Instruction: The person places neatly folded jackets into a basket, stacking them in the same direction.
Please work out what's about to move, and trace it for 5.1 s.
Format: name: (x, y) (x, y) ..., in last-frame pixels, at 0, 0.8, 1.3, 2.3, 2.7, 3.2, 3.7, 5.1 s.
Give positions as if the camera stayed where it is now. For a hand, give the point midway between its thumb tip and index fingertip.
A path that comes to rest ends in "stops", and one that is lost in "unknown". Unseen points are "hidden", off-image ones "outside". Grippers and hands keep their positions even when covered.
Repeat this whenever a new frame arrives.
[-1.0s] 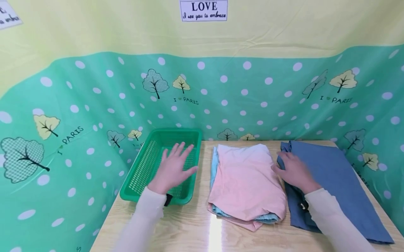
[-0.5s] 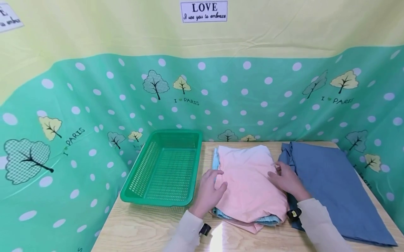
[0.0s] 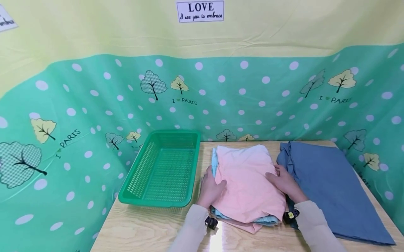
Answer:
folded pink and light blue jacket: (247, 185) (247, 184) (245, 185) (245, 187) (244, 184) (239, 177) (228, 173) (183, 162)
left hand: (215, 174) (217, 170) (218, 172) (220, 174) (220, 171) (214, 162) (206, 156) (159, 143)
right hand: (271, 170) (264, 173) (262, 174) (261, 176) (260, 171) (257, 164) (245, 161) (207, 149)

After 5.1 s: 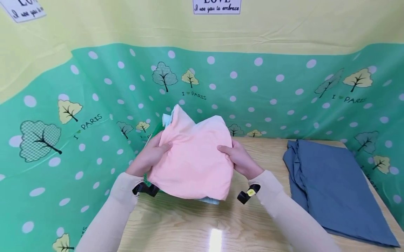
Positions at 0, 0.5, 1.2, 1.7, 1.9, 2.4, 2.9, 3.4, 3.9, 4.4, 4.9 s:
folded pink and light blue jacket: (192, 155) (181, 153) (179, 154) (176, 155) (176, 155) (174, 157) (174, 157) (175, 158) (171, 158) stops
left hand: (169, 135) (158, 135) (159, 139) (157, 139) (156, 138) (154, 144) (152, 143) (164, 143) (169, 159) (186, 147) (211, 150)
right hand: (215, 144) (203, 143) (200, 144) (196, 152) (195, 152) (191, 153) (183, 173) (184, 171) (207, 166) (269, 154) (312, 159)

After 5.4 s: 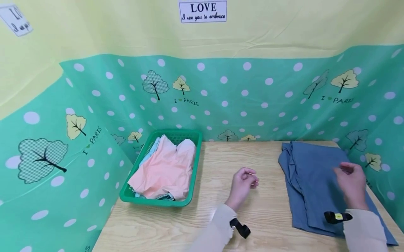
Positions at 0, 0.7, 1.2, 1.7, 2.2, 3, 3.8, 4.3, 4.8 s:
folded slate blue jacket: (330, 188) (324, 187) (315, 186) (307, 188) (299, 191) (290, 193) (279, 190) (268, 183) (252, 178)
left hand: (255, 176) (288, 181) (285, 176) (277, 176) (274, 178) (274, 184) (260, 177) (247, 170) (230, 165)
right hand: (337, 166) (352, 178) (342, 178) unknown

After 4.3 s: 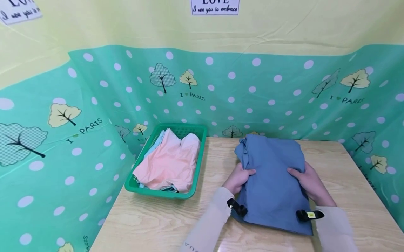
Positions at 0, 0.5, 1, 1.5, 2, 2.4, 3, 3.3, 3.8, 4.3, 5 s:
folded slate blue jacket: (273, 180) (257, 174) (242, 171) (224, 167) (207, 161) (193, 157) (179, 159) (176, 159) (173, 155) stops
left hand: (251, 167) (234, 161) (217, 156) (200, 151) (183, 143) (170, 140) (158, 142) (156, 143) (153, 140) (151, 140) (152, 145)
right hand: (290, 163) (275, 156) (260, 151) (243, 149) (229, 147) (216, 145) (202, 147) (200, 148) (197, 147) (193, 149) (190, 160)

